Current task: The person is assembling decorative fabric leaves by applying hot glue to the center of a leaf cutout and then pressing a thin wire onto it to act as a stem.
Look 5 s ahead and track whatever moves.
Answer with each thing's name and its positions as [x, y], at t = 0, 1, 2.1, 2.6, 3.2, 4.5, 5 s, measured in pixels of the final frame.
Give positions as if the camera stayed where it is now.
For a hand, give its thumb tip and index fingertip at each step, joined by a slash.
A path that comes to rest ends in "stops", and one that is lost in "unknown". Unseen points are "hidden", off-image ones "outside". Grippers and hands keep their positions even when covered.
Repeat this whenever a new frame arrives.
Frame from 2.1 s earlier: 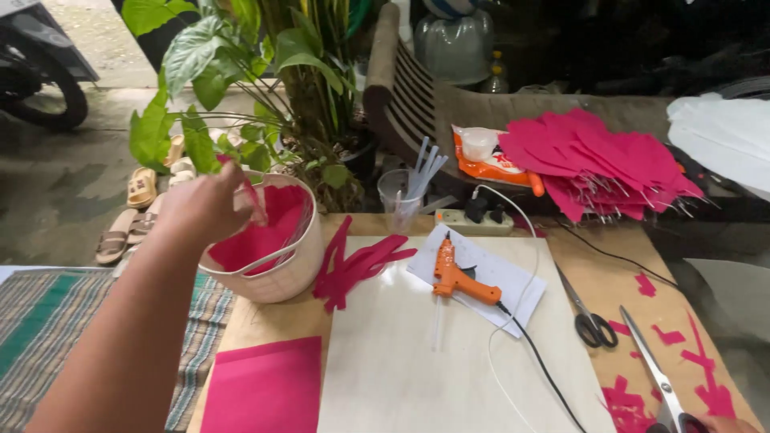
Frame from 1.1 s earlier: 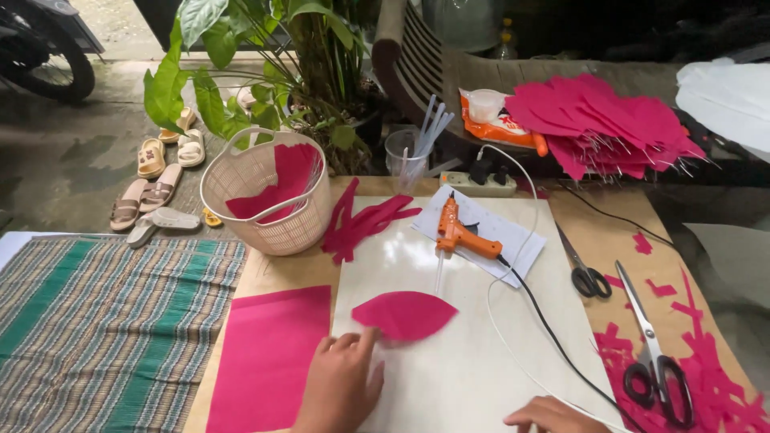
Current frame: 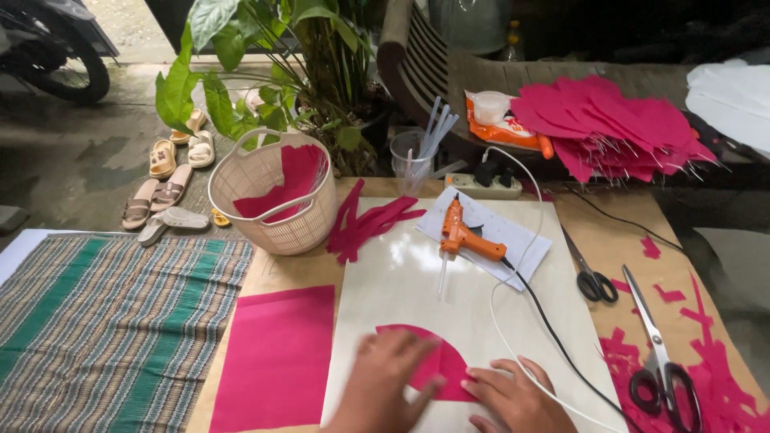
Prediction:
pink fabric leaf cutout: [428, 362] [443, 344] stops
thin metal wire: hidden hidden [444, 328] [457, 351] [452, 371] [453, 385] [452, 385]
left hand: [438, 374]/[432, 338] [298, 193]/[306, 189] [432, 318]/[427, 320] [433, 333]/[434, 338] [422, 342]/[421, 345] [429, 358]/[426, 360] [422, 356]/[419, 363]
right hand: [473, 416]/[468, 385] [479, 378]/[483, 353] [502, 376]/[494, 350] [511, 388]/[505, 369] [497, 400]/[489, 398] [478, 404]/[471, 393] [482, 408]/[475, 402]

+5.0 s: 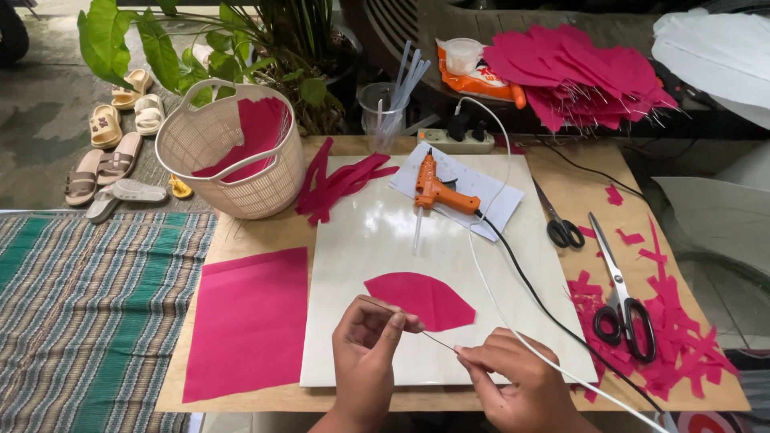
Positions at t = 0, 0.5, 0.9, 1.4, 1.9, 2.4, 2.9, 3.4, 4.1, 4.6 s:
thin metal wire: [433, 338] [438, 348] [442, 350] [443, 348] [442, 347] [434, 354] [423, 352] [419, 355] [410, 350] [402, 345]
left hand: [403, 312]/[400, 320] [427, 330]/[421, 334] [431, 334]/[426, 339] [434, 334]/[430, 342] [427, 330]/[423, 333] [411, 327]/[405, 332] [392, 320]/[388, 329] [386, 321]/[384, 327] [366, 314]/[368, 322] [350, 313]/[348, 314]
right hand: [463, 358]/[457, 352] [450, 359]/[444, 361] [451, 362]/[451, 375] [448, 356]/[445, 361] [448, 361]/[444, 362] [446, 372]/[450, 380] [461, 387]/[464, 399] [463, 392]/[467, 406] [465, 392]/[458, 388] [474, 382]/[473, 391]

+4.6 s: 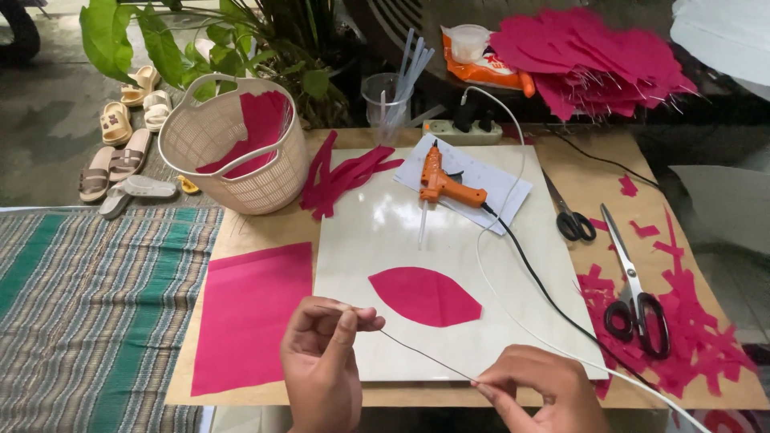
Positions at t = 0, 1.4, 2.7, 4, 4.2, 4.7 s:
thin metal wire: [403, 345] [399, 339] [489, 299] [440, 296] [437, 297] [436, 301]
left hand: [349, 313]/[348, 314] [312, 321]/[311, 320] [425, 276]/[426, 280] [409, 311]/[417, 282] [404, 312]/[420, 284] [404, 312]/[416, 290]
right hand: [478, 382]/[477, 392] [485, 378]/[475, 341] [543, 315]/[541, 314] [487, 323]/[483, 326] [482, 326]/[480, 326] [480, 327]/[477, 326]

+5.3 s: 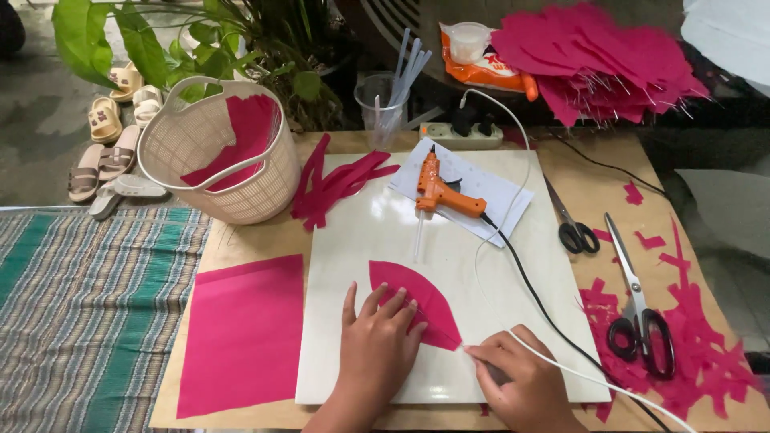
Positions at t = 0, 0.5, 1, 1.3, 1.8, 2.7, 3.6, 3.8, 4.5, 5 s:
pink fabric leaf cutout: [415, 303] [415, 302] [416, 302] [416, 302] [416, 302] [416, 302] [416, 302] [416, 302] [416, 302] [411, 286]
thin metal wire: [433, 326] [435, 329] [435, 331] [436, 330] [436, 333] [437, 331] [436, 332] [436, 330] [436, 326] [430, 310]
left hand: [421, 323]/[416, 308] [432, 325]/[415, 304] [432, 327]/[413, 299] [434, 326]/[412, 299] [434, 328]/[410, 304] [437, 330]/[410, 301] [435, 329]/[408, 298] [436, 330]/[407, 300] [433, 328]/[411, 296] [428, 311]/[407, 273]
right hand: [476, 354]/[467, 350] [467, 366]/[461, 358] [466, 365]/[461, 360] [467, 366]/[460, 360] [470, 368]/[462, 365] [474, 369]/[466, 364] [475, 373]/[461, 368] [474, 369]/[464, 368] [467, 353]/[470, 359] [456, 331]/[458, 328]

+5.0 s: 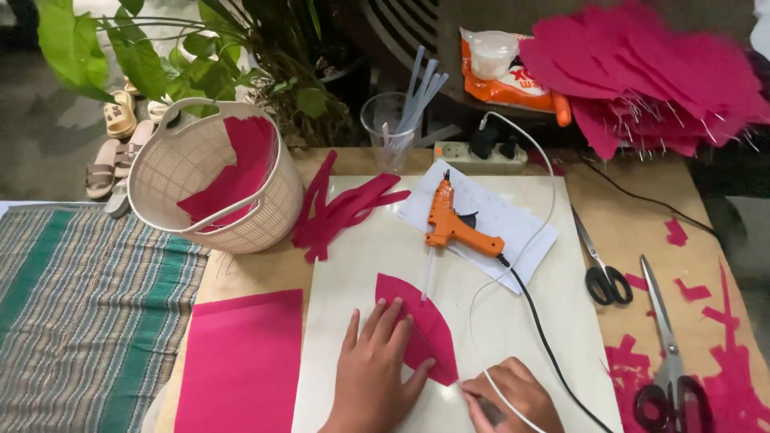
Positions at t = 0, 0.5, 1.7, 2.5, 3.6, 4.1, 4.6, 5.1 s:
thin metal wire: [434, 358] [438, 359] [429, 363] [438, 367] [434, 374] stops
orange hot glue gun: [450, 225] [450, 225] [450, 225] [450, 225] [448, 221] [455, 220] [481, 209] [502, 203]
folded white paper: [479, 224] [479, 224] [479, 224] [479, 224] [479, 224] [476, 205] [475, 201] [470, 232]
left hand: [432, 362]/[411, 318] [438, 358]/[413, 326] [427, 363]/[398, 324] [443, 369]/[402, 323] [440, 375]/[399, 323] stops
right hand: [461, 391]/[463, 388] [472, 389]/[469, 386] [464, 398]/[454, 387] [470, 395]/[458, 388] [481, 253]/[467, 218] [480, 252]/[478, 221] [482, 238]/[500, 215] [492, 228]/[514, 206]

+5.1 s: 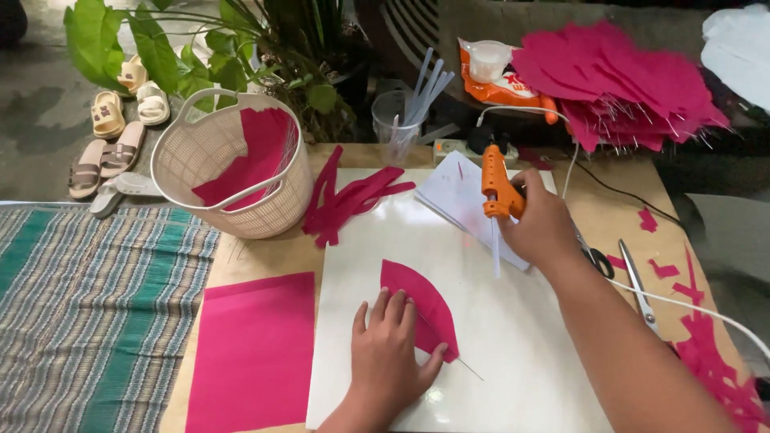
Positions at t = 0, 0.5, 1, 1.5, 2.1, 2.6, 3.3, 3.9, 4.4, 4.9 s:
orange hot glue gun: [502, 190] [539, 195] [515, 219] [507, 235] [475, 267] [477, 271] [456, 279] [443, 285] stops
right hand: [494, 211]/[514, 192] [529, 206]/[515, 209] [513, 232]/[500, 225] [509, 250]/[496, 257] [477, 282]/[462, 275] [477, 287]/[458, 279] [458, 294]/[451, 294] [444, 300]/[441, 298] stops

